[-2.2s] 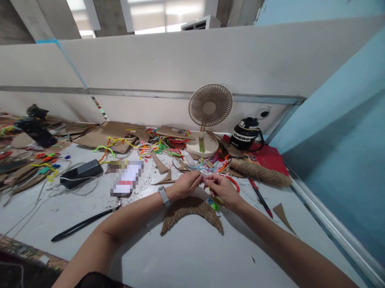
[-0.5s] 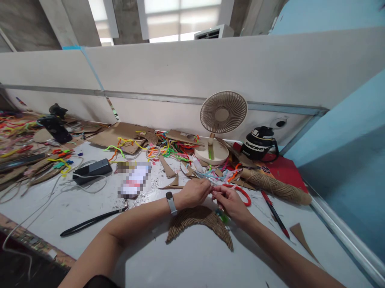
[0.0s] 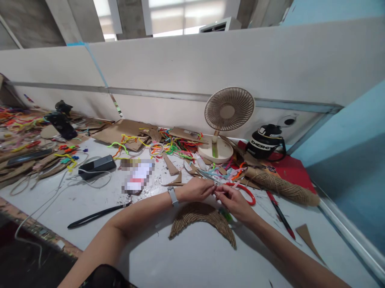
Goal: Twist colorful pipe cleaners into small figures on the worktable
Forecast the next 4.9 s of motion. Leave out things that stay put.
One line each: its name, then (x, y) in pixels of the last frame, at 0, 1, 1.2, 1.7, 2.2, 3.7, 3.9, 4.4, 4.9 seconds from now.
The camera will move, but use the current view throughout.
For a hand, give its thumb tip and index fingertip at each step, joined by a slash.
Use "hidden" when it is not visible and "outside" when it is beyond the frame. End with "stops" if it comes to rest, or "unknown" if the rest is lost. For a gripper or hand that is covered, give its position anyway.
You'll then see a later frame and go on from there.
pale pink pipe cleaner: (216, 187) (215, 185) (216, 184) (218, 185) (217, 177) (222, 188) (221, 188) stops
left hand: (214, 190)/(210, 192) (213, 180)/(212, 188) (213, 181)/(213, 188) (216, 189)/(215, 185) (212, 180)/(210, 184) (219, 190)/(218, 195) (218, 191)/(216, 195) (217, 190)/(214, 194) (215, 184)/(214, 191)
right hand: (213, 192)/(214, 195) (218, 187)/(216, 188) (220, 186)/(218, 187) (221, 184)/(224, 193) (225, 181)/(223, 176) (223, 186)/(222, 189) (222, 186)/(222, 189) (221, 187)/(220, 190) (222, 186)/(222, 186)

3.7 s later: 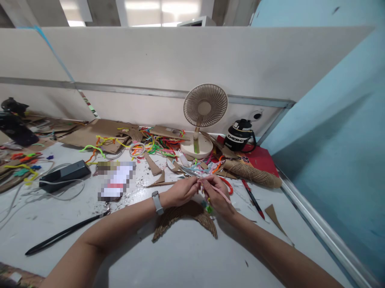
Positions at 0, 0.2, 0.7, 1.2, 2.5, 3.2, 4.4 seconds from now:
pale pink pipe cleaner: (202, 182) (201, 182) (200, 181) (199, 182) (197, 181) (199, 179) (182, 160)
left hand: (199, 184)/(199, 189) (199, 185)/(197, 189) (198, 184)/(196, 188) (195, 179)/(195, 186) (195, 177)/(194, 185) (197, 180)/(197, 185) (183, 160)/(183, 166)
right hand: (202, 180)/(202, 183) (202, 180)/(202, 183) (201, 181)/(200, 184) (201, 180)/(202, 180) (199, 182)/(201, 184) (202, 176)/(204, 179) (218, 191)/(217, 183)

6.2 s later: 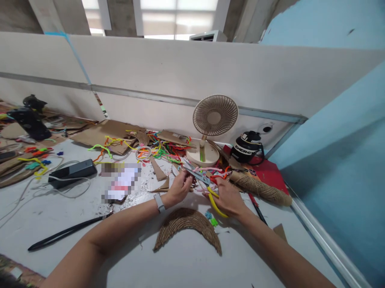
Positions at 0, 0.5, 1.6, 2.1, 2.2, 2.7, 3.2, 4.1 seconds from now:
pale pink pipe cleaner: (189, 172) (190, 175) (195, 175) (204, 182) (206, 184) (206, 190) (206, 193) (205, 190)
left hand: (191, 176)/(193, 178) (192, 179)/(193, 181) (195, 175)/(196, 179) (203, 185)/(204, 189) (205, 187)/(206, 191) (206, 194)/(204, 192) (206, 196)/(201, 196) (207, 187)/(202, 199)
right hand: (206, 191)/(213, 181) (206, 194)/(212, 183) (210, 190)/(218, 189) (211, 185)/(211, 191) (209, 186)/(208, 194) (208, 191)/(211, 199) (208, 193)/(210, 200) (205, 192)/(204, 201)

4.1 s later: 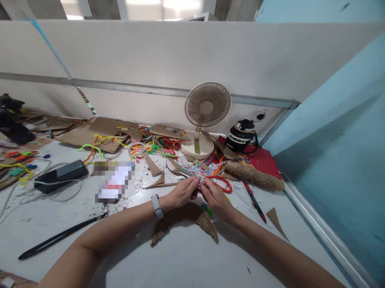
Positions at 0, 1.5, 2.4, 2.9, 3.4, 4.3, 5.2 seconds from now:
pale pink pipe cleaner: (200, 182) (199, 183) (197, 185) (198, 184) (198, 185) (199, 187) (201, 192)
left hand: (201, 179)/(198, 191) (201, 179)/(197, 191) (198, 178)/(194, 193) (199, 178)/(195, 190) (199, 178)/(195, 190) (202, 180)/(197, 192) (203, 197)/(197, 194)
right hand: (200, 184)/(200, 192) (201, 181)/(202, 187) (200, 187)/(201, 192) (198, 189)/(198, 192) (199, 190)/(196, 191) (202, 190)/(201, 194) (204, 192)/(202, 196)

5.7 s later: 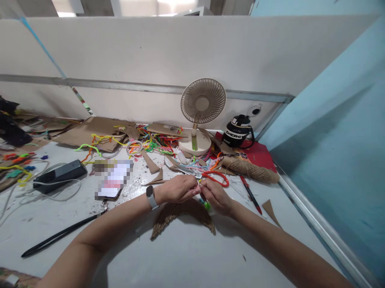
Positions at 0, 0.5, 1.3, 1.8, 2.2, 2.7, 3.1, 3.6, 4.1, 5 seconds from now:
pale pink pipe cleaner: (200, 186) (199, 179) (196, 170) (187, 187) hidden hidden hidden hidden (189, 190) (189, 190)
left hand: (199, 191)/(195, 192) (196, 176)/(194, 190) (200, 171)/(194, 179) (178, 180)/(176, 183) (176, 185)/(175, 187) (175, 186)/(175, 187) (175, 186)/(175, 187) (175, 187)/(174, 189) (175, 189)/(175, 191) (181, 206)/(178, 200)
right hand: (202, 187)/(201, 194) (202, 180)/(200, 185) (201, 173)/(201, 182) (187, 186)/(191, 189) (191, 197)/(188, 186) (188, 212)/(183, 187) (190, 212)/(184, 187) (190, 210)/(184, 189) (204, 194)/(197, 187) (190, 196)/(179, 188)

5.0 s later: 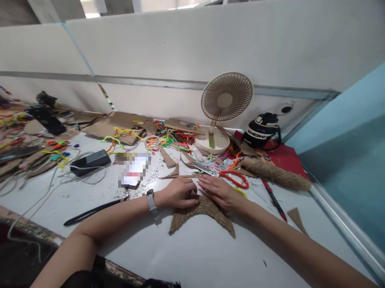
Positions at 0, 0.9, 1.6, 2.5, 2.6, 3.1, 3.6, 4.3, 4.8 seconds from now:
long bright pink pipe cleaner: hidden hidden (182, 140) (204, 143) (219, 146) (218, 160) (212, 168) (229, 156) (229, 161)
left hand: (199, 202)/(195, 196) (177, 143)/(179, 142) (183, 135)/(184, 135) (206, 133)/(205, 132) (212, 143)/(211, 142) (213, 160)/(214, 159) (198, 169)/(198, 171) (197, 165)/(195, 168) (194, 170)/(192, 173)
right hand: (208, 194)/(197, 185) (231, 176)/(223, 174) (225, 158)/(219, 160) (220, 152)/(217, 142) (224, 149)/(218, 146) (223, 156)/(224, 165) (222, 170)/(221, 178) (254, 149)/(253, 157) (257, 153)/(256, 161)

